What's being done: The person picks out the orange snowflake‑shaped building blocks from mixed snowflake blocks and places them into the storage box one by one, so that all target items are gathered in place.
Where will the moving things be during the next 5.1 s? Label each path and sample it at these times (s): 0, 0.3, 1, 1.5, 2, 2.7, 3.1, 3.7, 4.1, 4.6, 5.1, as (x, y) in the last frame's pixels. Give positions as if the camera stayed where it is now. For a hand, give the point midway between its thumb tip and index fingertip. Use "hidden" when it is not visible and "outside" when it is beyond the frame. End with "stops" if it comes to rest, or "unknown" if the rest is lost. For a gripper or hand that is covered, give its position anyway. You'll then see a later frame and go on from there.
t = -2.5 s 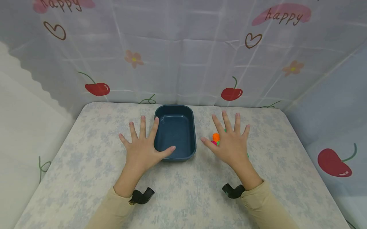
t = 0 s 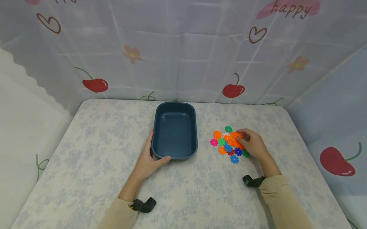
orange snowflake block: (239, 135) (239, 135) (240, 137) (235, 129) (215, 115) (180, 109) (169, 113) (166, 118) stops
right hand: (238, 135) (237, 135) (238, 137) (234, 130) (213, 116) (179, 111) (168, 116) (165, 120) (165, 121) (166, 120) (167, 117)

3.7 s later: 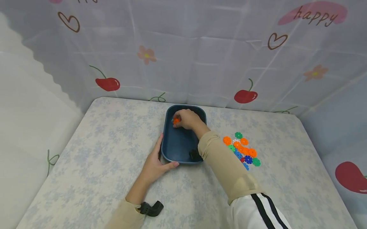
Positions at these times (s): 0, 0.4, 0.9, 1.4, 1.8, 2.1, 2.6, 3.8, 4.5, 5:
right hand: (175, 123) (175, 124) (175, 123) (177, 119) (199, 113) (224, 115) (238, 132) (227, 140) (226, 137) (226, 135)

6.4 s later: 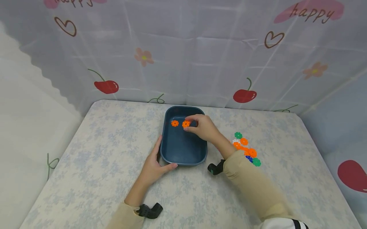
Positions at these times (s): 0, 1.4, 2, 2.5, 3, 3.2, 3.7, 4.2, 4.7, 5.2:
orange snowflake block: (186, 124) (173, 131) stops
right hand: (186, 124) (173, 132) (173, 131) (187, 123) (232, 128) (249, 134) (255, 143) (248, 142) (247, 142) (249, 140)

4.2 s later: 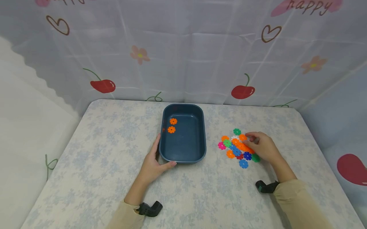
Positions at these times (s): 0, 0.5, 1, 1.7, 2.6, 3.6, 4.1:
orange snowflake block: (243, 137) (242, 137) (245, 136) (246, 137) (247, 138) (240, 128) (228, 124)
right hand: (246, 139) (246, 139) (248, 137) (247, 137) (247, 138) (240, 129) (228, 126)

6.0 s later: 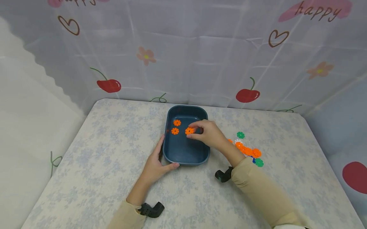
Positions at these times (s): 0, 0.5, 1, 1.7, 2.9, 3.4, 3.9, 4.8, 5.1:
orange snowflake block: (190, 131) (181, 136) (178, 138) (173, 140) stops
right hand: (189, 133) (181, 138) (176, 140) (173, 141) (179, 139) (205, 128) (240, 135) (258, 148) (258, 150)

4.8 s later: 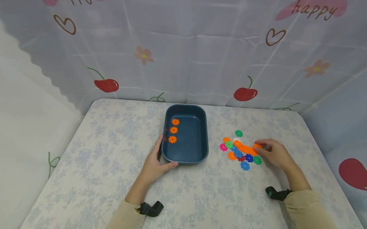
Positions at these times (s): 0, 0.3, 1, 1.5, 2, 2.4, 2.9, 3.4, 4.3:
orange snowflake block: (257, 147) (256, 148) (257, 147) (256, 145) (252, 140) (244, 136) (230, 133) (215, 131) (189, 137)
right hand: (256, 146) (256, 148) (257, 147) (256, 145) (252, 140) (243, 136) (230, 134) (214, 132) (189, 139)

